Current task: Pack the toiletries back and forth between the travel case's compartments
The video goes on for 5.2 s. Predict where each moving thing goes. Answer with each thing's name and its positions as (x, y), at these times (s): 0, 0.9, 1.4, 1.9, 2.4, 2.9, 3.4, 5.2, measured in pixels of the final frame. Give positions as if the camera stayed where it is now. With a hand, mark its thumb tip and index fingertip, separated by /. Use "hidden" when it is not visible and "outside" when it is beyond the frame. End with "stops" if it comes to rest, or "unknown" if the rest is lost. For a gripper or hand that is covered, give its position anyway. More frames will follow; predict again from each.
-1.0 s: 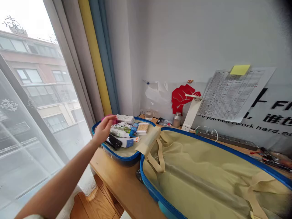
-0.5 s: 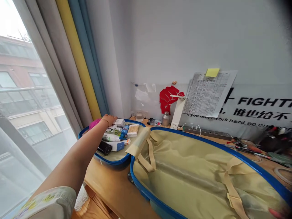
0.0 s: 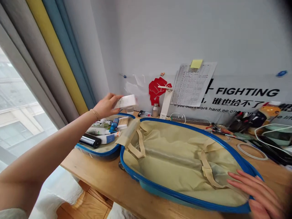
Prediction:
long white carton: (125, 102) (170, 163) (168, 171) stops
glossy black bottle: (89, 141) (89, 141) (89, 141) (89, 141) (87, 143) (120, 152) (171, 179) (168, 186)
left hand: (119, 110)/(122, 98) (158, 168)/(167, 154) (158, 157)/(165, 147) (80, 137)/(93, 131) (79, 139)/(90, 133) (116, 144)/(118, 127) (157, 179)/(162, 160) (102, 142)/(105, 135)

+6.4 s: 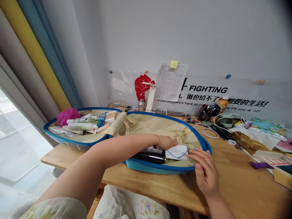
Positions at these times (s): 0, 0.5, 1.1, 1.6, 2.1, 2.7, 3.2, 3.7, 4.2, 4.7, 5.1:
white and green spray bottle: (82, 126) (82, 126) (82, 126) (82, 126) (87, 126) (101, 113) (144, 131) (139, 134) stops
small clear bottle: (78, 131) (78, 131) (78, 131) (78, 131) (78, 131) (78, 131) (78, 131) (78, 131) (86, 129) (96, 108) (144, 124)
left hand: (177, 145)/(172, 150) (175, 163)/(179, 145) (174, 163)/(182, 151) (148, 127)/(151, 124) (82, 129)/(84, 123) (96, 117)/(99, 111) (139, 134)/(142, 130) (138, 128)/(141, 126) (80, 133)/(88, 125) (94, 112)/(94, 105) (140, 127)/(143, 122)

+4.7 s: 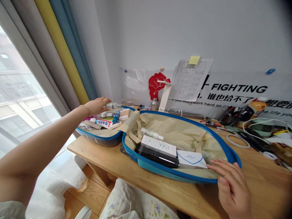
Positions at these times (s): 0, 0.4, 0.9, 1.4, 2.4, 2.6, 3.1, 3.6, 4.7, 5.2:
small clear bottle: (112, 106) (159, 124) (156, 130) stops
small blue bottle: (116, 117) (116, 117) (116, 117) (116, 117) (117, 113) (117, 115) (182, 135) (186, 143) (181, 142) (181, 142)
left hand: (110, 109)/(110, 103) (153, 127)/(155, 121) (153, 131)/(153, 129) (155, 123)/(156, 122) (121, 116)/(115, 115) (122, 114)/(116, 113) (176, 136)/(183, 131) (179, 146)/(184, 140) unknown

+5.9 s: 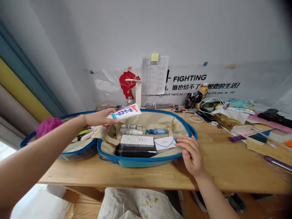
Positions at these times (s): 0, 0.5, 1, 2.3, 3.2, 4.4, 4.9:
toothpaste tube: (125, 112) (158, 123) (159, 126) (155, 126) stops
small white tube: (78, 124) (78, 124) (78, 124) (78, 124) (73, 115) (124, 132) (125, 133)
small white tube: (69, 126) (69, 126) (69, 126) (69, 126) (69, 126) (69, 126) (81, 123)
left hand: (120, 123)/(118, 116) (153, 126)/(151, 121) (153, 128)/(156, 121) (71, 123)/(74, 120) (78, 120)/(75, 117) (126, 134)/(130, 131) (85, 125)/(85, 117)
right hand: (183, 149)/(176, 146) (183, 149)/(176, 146) (184, 150)/(176, 146) (178, 155)/(175, 144) stops

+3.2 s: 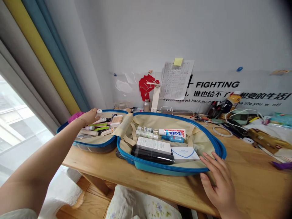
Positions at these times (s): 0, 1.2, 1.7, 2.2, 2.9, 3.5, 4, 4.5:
small white tube: (98, 112) (142, 134) (145, 135) stops
small white tube: (101, 120) (101, 120) (102, 120) (102, 118) (145, 130) (145, 130) (140, 130) (140, 130)
left hand: (100, 117)/(98, 113) (141, 136)/(145, 134) (105, 122)/(106, 114) (105, 122)/(103, 117) (145, 133)/(147, 128) (145, 130)/(147, 126) (109, 124)/(112, 114) unknown

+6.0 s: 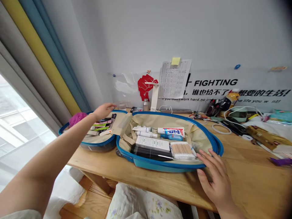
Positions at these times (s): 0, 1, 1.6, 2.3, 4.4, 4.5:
slim light green grooming tool: hidden (117, 106) (152, 134) hidden hidden hidden
left hand: (114, 108)/(117, 107) (115, 113)/(115, 111) (145, 137)/(147, 134) (111, 118)/(111, 116) unknown

